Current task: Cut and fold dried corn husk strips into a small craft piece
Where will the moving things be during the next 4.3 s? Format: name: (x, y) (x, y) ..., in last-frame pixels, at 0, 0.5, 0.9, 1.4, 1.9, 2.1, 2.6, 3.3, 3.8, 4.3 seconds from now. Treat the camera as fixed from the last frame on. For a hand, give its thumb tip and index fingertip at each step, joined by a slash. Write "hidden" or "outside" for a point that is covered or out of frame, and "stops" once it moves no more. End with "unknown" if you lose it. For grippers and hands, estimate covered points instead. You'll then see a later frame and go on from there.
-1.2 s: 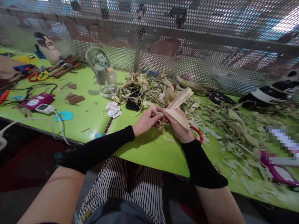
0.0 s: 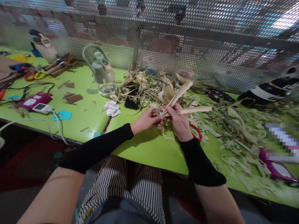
bunch of dried corn husk strips: (164, 113) (163, 111) (163, 110) (165, 110) (166, 109) (166, 111) (165, 110) (166, 110) (164, 109) (165, 106)
left hand: (166, 118)/(162, 112) (164, 112)/(160, 111) (166, 113)/(158, 110) (166, 114)/(161, 109) (166, 113)/(162, 111) (164, 112)/(161, 111) (165, 119)/(164, 115) (167, 114)/(160, 113) (164, 111)/(159, 111) (166, 111)/(161, 111)
right hand: (164, 105)/(164, 108) (162, 106)/(163, 110) (158, 108)/(159, 114) (161, 108)/(166, 113) (162, 107)/(164, 109) (163, 106)/(163, 108) (160, 109)/(160, 107) (166, 103)/(163, 109) (169, 101)/(166, 111) (163, 105)/(161, 108)

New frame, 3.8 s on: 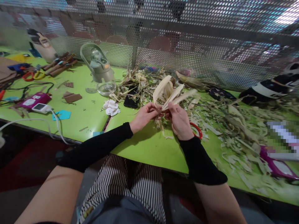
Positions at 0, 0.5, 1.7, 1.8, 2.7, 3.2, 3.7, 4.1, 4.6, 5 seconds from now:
bunch of dried corn husk strips: (164, 107) (165, 105) (154, 112) (158, 112) (161, 110) (160, 108) (160, 108) (157, 107) (159, 110) (160, 109)
left hand: (163, 110)/(159, 109) (165, 110)/(160, 109) (159, 107)/(156, 108) (162, 110)/(159, 111) (161, 110)/(161, 108) (156, 109)/(158, 108) (158, 107)/(158, 108) (155, 105)/(154, 102) (159, 112)/(160, 109) (161, 114)/(160, 112)
right hand: (168, 100)/(165, 109) (162, 104)/(161, 107) (155, 115)/(150, 112) (159, 111)/(153, 109) (162, 106)/(162, 111) (159, 106)/(160, 111) (158, 107)/(160, 112) (152, 113)/(156, 117) (156, 109)/(157, 116) (159, 105)/(160, 112)

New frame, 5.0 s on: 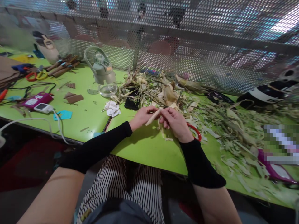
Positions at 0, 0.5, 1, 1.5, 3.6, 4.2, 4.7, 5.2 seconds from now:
bunch of dried corn husk strips: (160, 111) (159, 109) (158, 110) (163, 110) (161, 119) (159, 118) (159, 116) (160, 114)
left hand: (161, 116)/(160, 115) (162, 109)/(158, 109) (157, 113)/(156, 113) (160, 116)/(161, 115) (164, 121)/(160, 118) (161, 119)/(160, 117) stops
right hand: (159, 107)/(160, 114) (160, 106)/(162, 116) (156, 112)/(157, 115) (160, 110)/(159, 111) (172, 103)/(166, 115) (157, 111)/(159, 114) (159, 111)/(160, 113) (159, 112)/(161, 112)

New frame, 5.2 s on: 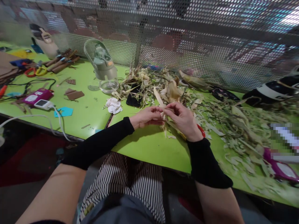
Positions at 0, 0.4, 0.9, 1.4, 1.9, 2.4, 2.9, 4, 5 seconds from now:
bunch of dried corn husk strips: (164, 111) (162, 112) (162, 113) (163, 113) (163, 114) (163, 113) (167, 108) (173, 108) (170, 108)
left hand: (164, 117)/(164, 112) (164, 114)/(163, 113) (162, 115)/(163, 114) (160, 115)/(161, 113) (162, 117)/(161, 113) (164, 114)/(161, 112) (163, 108)/(159, 108) (167, 120)/(164, 116) (172, 113)/(163, 113)
right hand: (162, 109)/(165, 109) (163, 114)/(164, 114) (166, 118)/(169, 119) (165, 113)/(170, 115) (164, 114)/(169, 116) (162, 112)/(163, 112) (177, 100)/(165, 102) (179, 98)/(180, 101) (168, 102)/(173, 103)

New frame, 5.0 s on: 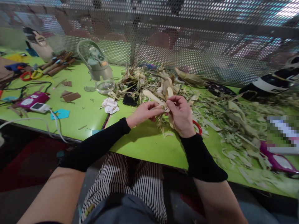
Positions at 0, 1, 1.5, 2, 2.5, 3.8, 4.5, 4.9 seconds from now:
bunch of dried corn husk strips: (165, 106) (164, 108) (162, 109) (163, 107) (168, 107) (164, 112) (158, 105) (160, 107)
left hand: (167, 110)/(158, 111) (163, 114)/(158, 117) (160, 111)/(159, 115) (161, 110)/(162, 115) (162, 114)/(164, 117) (171, 120)/(160, 121) (162, 109)/(157, 108) (163, 112)/(162, 112)
right hand: (163, 100)/(169, 100) (160, 103)/(166, 101) (160, 103)/(165, 102) (157, 105)/(161, 109) (168, 98)/(168, 101) (164, 100)/(164, 99) (159, 103)/(163, 112) (162, 100)/(161, 108)

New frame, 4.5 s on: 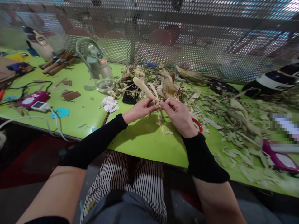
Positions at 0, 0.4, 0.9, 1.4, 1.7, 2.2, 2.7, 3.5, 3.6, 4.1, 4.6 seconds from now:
bunch of dried corn husk strips: (157, 103) (160, 105) (162, 109) (159, 102) (158, 100) (158, 100) (158, 101) (154, 101) (155, 102) (163, 100) (161, 106)
left hand: (162, 107)/(156, 107) (163, 110)/(162, 110) (167, 117)/(161, 118) (160, 101)/(159, 100) (159, 100)/(162, 93) (159, 100)/(164, 96) (166, 101)/(161, 101) (161, 97)/(155, 91) (161, 99)/(156, 91) (162, 103)/(155, 96) (167, 107)/(159, 110)
right hand: (159, 101)/(163, 110) (162, 98)/(161, 107) (162, 101)/(162, 100) (159, 103)/(160, 110) (151, 109)/(155, 114) (155, 108)/(158, 114) (160, 105)/(163, 116) (158, 111)/(168, 120) (159, 104)/(165, 118) (168, 96)/(162, 99) (165, 94)/(162, 107)

